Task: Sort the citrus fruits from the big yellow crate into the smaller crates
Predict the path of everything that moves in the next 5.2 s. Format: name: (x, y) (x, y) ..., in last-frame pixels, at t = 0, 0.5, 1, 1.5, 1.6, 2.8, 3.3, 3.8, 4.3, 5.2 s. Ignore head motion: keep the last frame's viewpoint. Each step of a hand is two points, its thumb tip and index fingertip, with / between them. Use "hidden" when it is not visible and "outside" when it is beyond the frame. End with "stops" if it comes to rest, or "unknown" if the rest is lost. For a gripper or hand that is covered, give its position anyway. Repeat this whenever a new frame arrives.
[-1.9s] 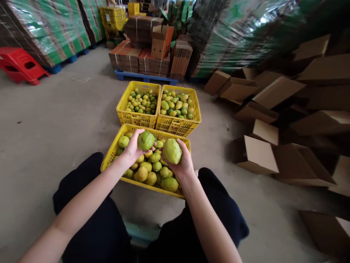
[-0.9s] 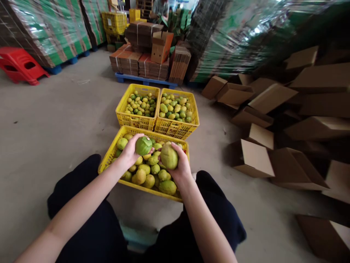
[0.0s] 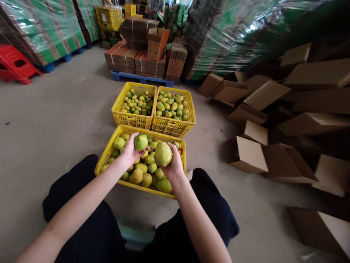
round green citrus fruit: (141, 142) (145, 142) (146, 137) (148, 139) (149, 138) (149, 137) (148, 137) (148, 138) (149, 136) (146, 143)
large pale green citrus fruit: (163, 153) (164, 147) (165, 145) (166, 143) (166, 143) (167, 143) (167, 143) (166, 143) (166, 141) (161, 153)
left hand: (138, 134)/(145, 137) (143, 134)/(151, 139) (153, 143)/(147, 128) (155, 151)/(149, 133) (155, 151)/(148, 132) (155, 148)/(149, 132) (155, 147)/(147, 131) (157, 148)/(146, 131) (153, 144)/(149, 129) (145, 131)/(150, 139)

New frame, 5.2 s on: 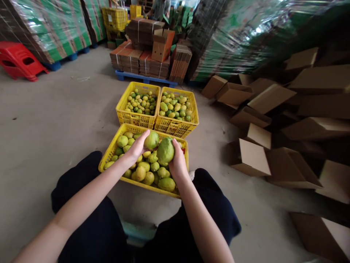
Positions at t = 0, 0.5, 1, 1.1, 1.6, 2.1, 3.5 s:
round green citrus fruit: (151, 140) (150, 142) (153, 138) (153, 139) (155, 132) hidden (152, 136)
large pale green citrus fruit: (166, 150) (166, 147) (173, 142) (171, 142) (169, 142) (166, 150) (169, 142)
left hand: (150, 129)/(155, 137) (149, 134)/(154, 138) (158, 151)/(154, 130) (158, 152)/(154, 130) (153, 135)/(151, 125) unknown
right hand: (173, 139)/(167, 142) (171, 140)/(162, 142) (163, 146)/(178, 134) (163, 147)/(177, 135) (171, 143)/(175, 137) (168, 140)/(166, 140) (162, 146)/(173, 135)

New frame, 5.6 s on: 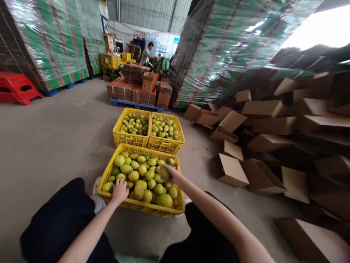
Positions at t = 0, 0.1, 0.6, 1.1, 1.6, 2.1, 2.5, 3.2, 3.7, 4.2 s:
large yellow-green citrus fruit: (173, 192) (173, 192) (173, 192) (173, 192) (173, 192) (173, 192) (173, 192) (172, 196) (170, 200) (169, 195)
left hand: (126, 188)/(126, 186) (126, 188)/(127, 187) (125, 188)/(126, 183) (122, 191)/(117, 190) (103, 179)/(98, 179) (103, 177)/(100, 181) (102, 183)/(99, 186) (103, 181)/(99, 184) (125, 176)/(128, 166) (130, 177)/(128, 167)

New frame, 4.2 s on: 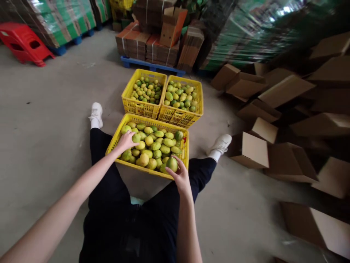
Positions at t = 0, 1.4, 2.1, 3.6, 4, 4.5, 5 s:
oval green citrus fruit: (136, 138) (137, 164) (140, 160) (133, 165) (134, 167) (151, 167) (148, 131)
large yellow-green citrus fruit: (172, 164) (152, 166) (152, 172) (154, 171) (157, 164) (169, 164) (163, 135)
left hand: (137, 143)/(136, 135) (136, 151)/(142, 156) (145, 163)/(149, 156) (141, 161)/(136, 155) (144, 167)/(141, 159) (160, 170)/(157, 158) (154, 139)/(151, 129)
right hand: (165, 167)/(171, 156) (154, 162)/(154, 159) (156, 168)/(146, 162) (147, 171)/(154, 163) (145, 174)/(157, 158) (156, 176)/(168, 157) (157, 143)/(163, 130)

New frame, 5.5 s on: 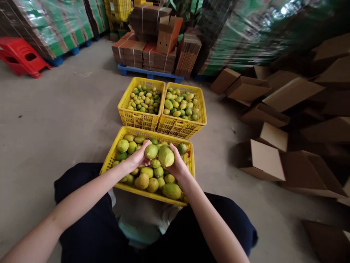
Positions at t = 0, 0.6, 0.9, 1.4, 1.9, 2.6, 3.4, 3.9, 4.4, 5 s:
large yellow-green citrus fruit: (166, 156) (165, 156) (167, 149) (167, 155) (165, 158) (167, 162) (165, 159) (166, 155) (168, 151) (166, 155)
left hand: (151, 139)/(156, 154) (154, 144)/(155, 144) (153, 154)/(153, 140) (152, 147)/(155, 143) (148, 141)/(154, 144) (149, 144)/(154, 146) (147, 145)/(152, 149) unknown
right hand: (168, 143)/(161, 149) (168, 146)/(162, 149) (163, 155)/(171, 143) (169, 148)/(166, 147) (168, 147)/(164, 147) (169, 148)/(165, 151) (167, 149)/(161, 152) (170, 147)/(165, 147) (161, 160)/(169, 147) (170, 149)/(166, 147)

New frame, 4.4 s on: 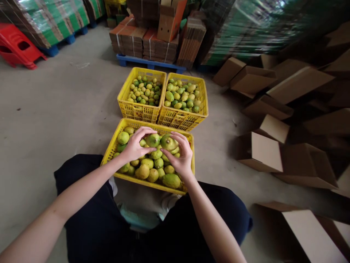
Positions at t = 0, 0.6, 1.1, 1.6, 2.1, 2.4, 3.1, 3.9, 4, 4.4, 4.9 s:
oval green citrus fruit: (153, 140) (152, 141) (147, 143) (140, 143) (143, 144) (145, 144) (151, 143) (147, 142) (148, 141) stops
large yellow-green citrus fruit: (169, 142) (167, 146) (166, 150) (165, 153) (167, 152) (168, 151) (170, 147) (165, 145) (165, 142) (168, 146) (177, 148)
left hand: (158, 151)/(157, 134) (150, 136)/(154, 134) (147, 134)/(153, 138) (141, 132)/(146, 135) (145, 133)/(147, 137) (146, 133)/(152, 136) (150, 135)/(150, 135) (151, 151)/(146, 136) (151, 149)/(147, 134) (146, 134)/(150, 136) (145, 136)/(146, 135)
right hand: (162, 150)/(170, 137) (171, 140)/(166, 138) (169, 138)/(164, 141) (167, 140)/(164, 142) (170, 138)/(163, 142) (173, 139)/(164, 139) (173, 141)/(171, 141) (158, 153)/(170, 139) (160, 151)/(173, 138) (169, 141)/(165, 141) (183, 136)/(175, 140)

